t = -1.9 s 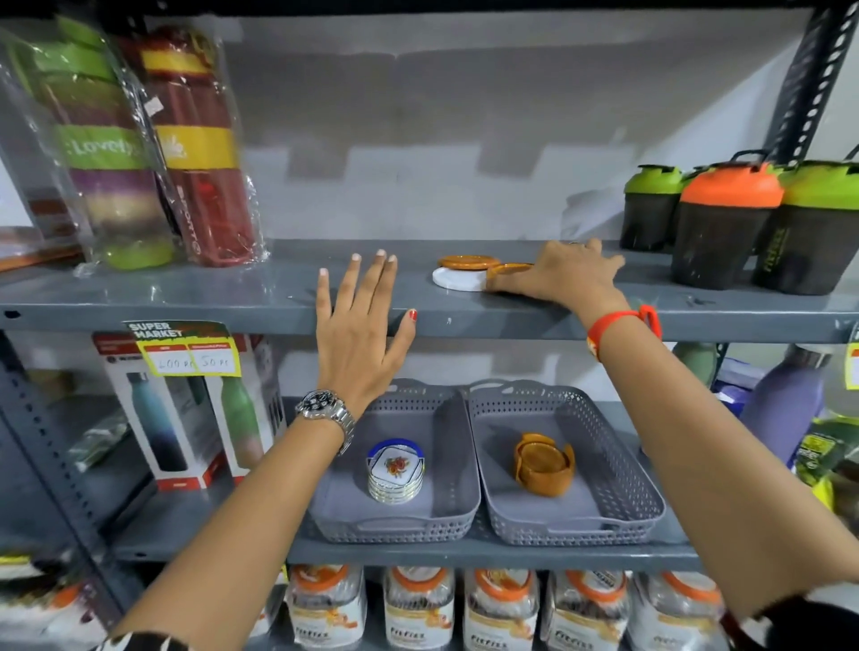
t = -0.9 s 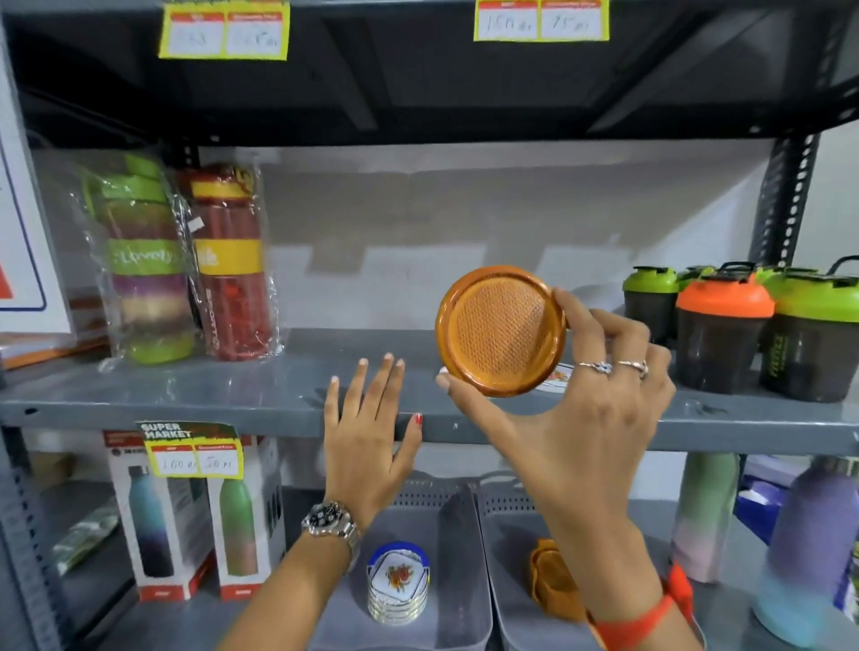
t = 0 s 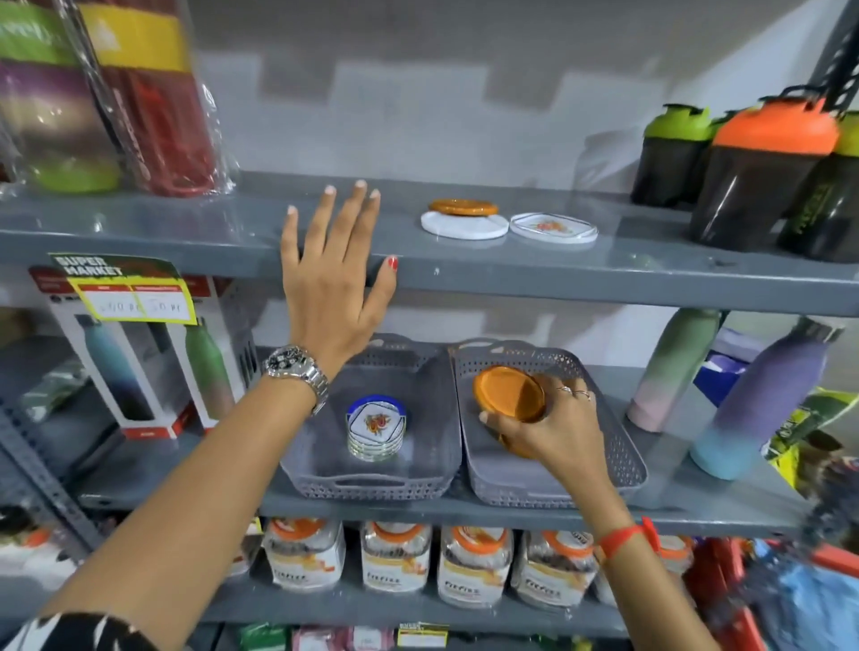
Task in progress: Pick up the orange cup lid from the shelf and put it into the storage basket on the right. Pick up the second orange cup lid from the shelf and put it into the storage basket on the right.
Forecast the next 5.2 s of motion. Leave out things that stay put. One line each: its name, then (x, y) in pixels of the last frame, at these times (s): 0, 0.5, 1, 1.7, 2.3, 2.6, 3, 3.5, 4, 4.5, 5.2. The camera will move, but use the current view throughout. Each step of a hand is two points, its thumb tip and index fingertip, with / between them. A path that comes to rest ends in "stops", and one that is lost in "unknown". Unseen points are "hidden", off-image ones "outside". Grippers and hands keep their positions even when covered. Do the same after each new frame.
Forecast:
orange round cup lid: (509, 393) (523, 414) (519, 410) (528, 410) (528, 410) (528, 410) (528, 410) (528, 410) hidden hidden hidden
orange round cup lid: (463, 207) (463, 207) (463, 207) (463, 207) (460, 205) (452, 136) (465, 39) (483, 145) (495, 398) (520, 406) (521, 410)
right hand: (483, 415)/(523, 386) (506, 421)/(546, 415) (506, 421)/(543, 420) (466, 170)/(497, 159) (425, 205)/(475, 200) (417, 174)/(476, 123) (419, 132)/(530, 17) (433, 223)/(528, 126) (468, 414)/(508, 391) (500, 412)/(538, 403) (526, 362)/(535, 353)

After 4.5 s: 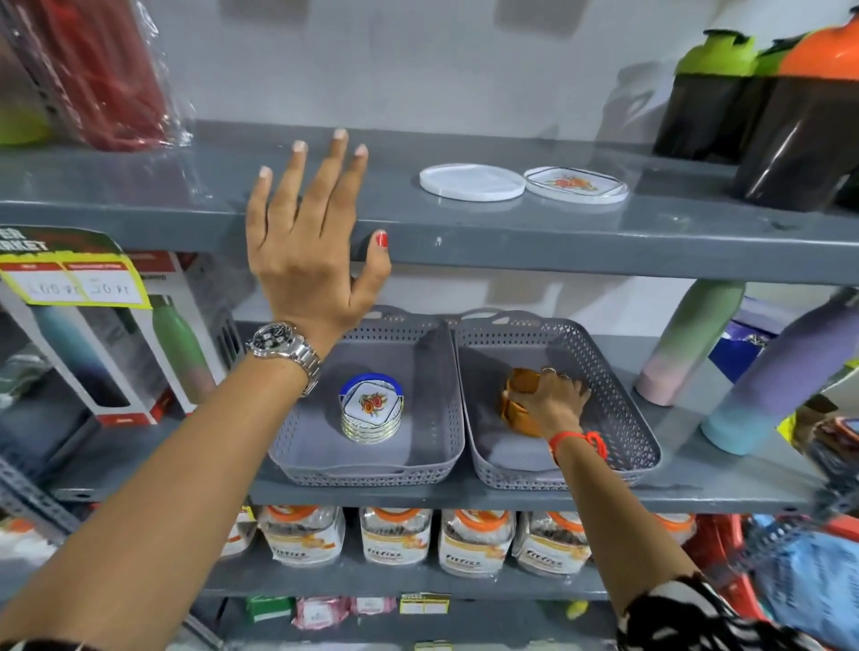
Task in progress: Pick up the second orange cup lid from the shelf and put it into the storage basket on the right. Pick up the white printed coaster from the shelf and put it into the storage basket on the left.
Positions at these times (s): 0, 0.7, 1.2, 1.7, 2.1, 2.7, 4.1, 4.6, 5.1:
white floral printed coaster: (471, 181) (471, 181) (471, 181) (461, 177) (492, 38) outside (410, 389) (375, 416) (365, 406)
right hand: (505, 390)/(545, 379) (539, 342)/(548, 331) (453, 189)/(512, 128) (437, 192)/(498, 166) (450, 110)/outside (435, 65)/outside (445, 382)/(395, 392) (397, 410)/(373, 410) (376, 415)/(374, 407)

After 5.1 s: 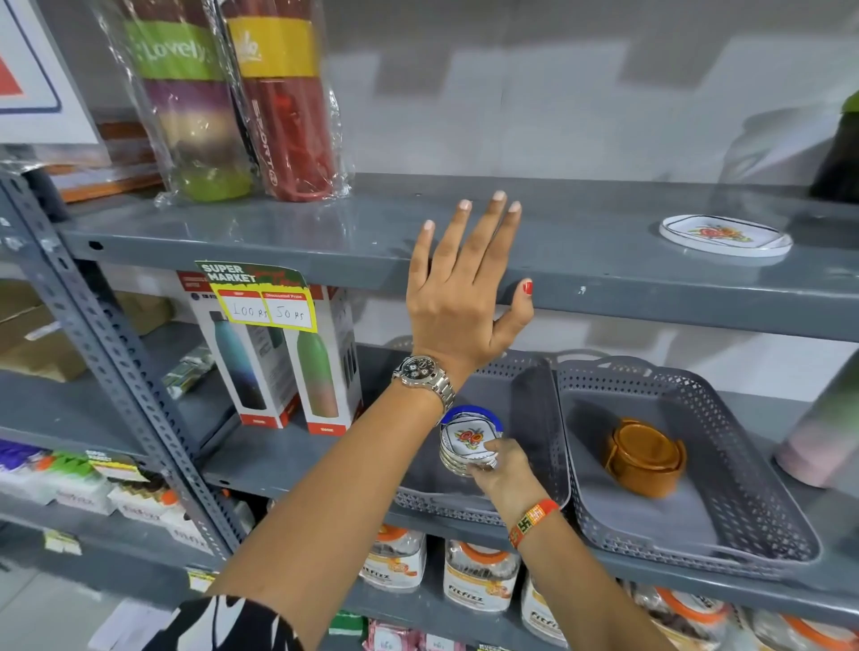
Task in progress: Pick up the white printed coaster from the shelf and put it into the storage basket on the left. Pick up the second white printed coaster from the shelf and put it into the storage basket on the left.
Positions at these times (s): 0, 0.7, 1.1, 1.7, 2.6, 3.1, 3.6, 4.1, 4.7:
white floral printed coaster: (723, 236) (723, 236) (723, 236) (712, 227) outside (641, 193) (506, 465) (465, 440) (463, 436)
right hand: (478, 449)/(477, 440) (517, 414)/(516, 393) (752, 195)/(745, 178) (677, 225)/(756, 236) (610, 43)/outside (570, 271)/(693, 161) (483, 492)/(512, 450) (442, 459)/(478, 433) (447, 460)/(480, 405)

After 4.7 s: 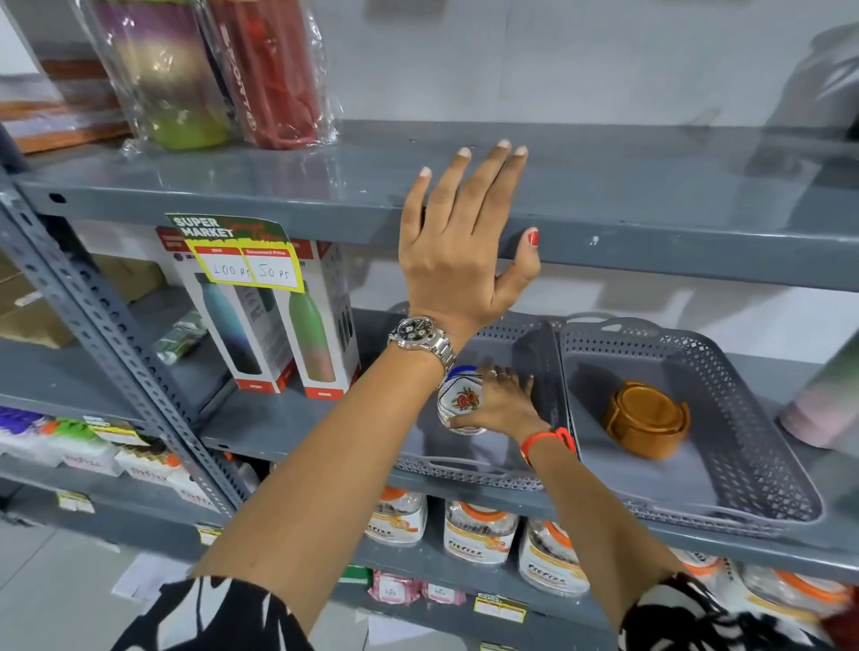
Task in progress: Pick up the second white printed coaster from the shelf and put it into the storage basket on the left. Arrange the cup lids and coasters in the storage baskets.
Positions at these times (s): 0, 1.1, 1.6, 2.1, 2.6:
left hand: (526, 216)/(508, 150) (413, 350)/(394, 326) (434, 344)/(465, 377) (486, 330)/(498, 328) (595, 357)/(599, 394)
right hand: (446, 423)/(481, 369) (485, 382)/(502, 387) (493, 386)/(494, 393) (590, 358)/(606, 357) (682, 396)/(679, 413)

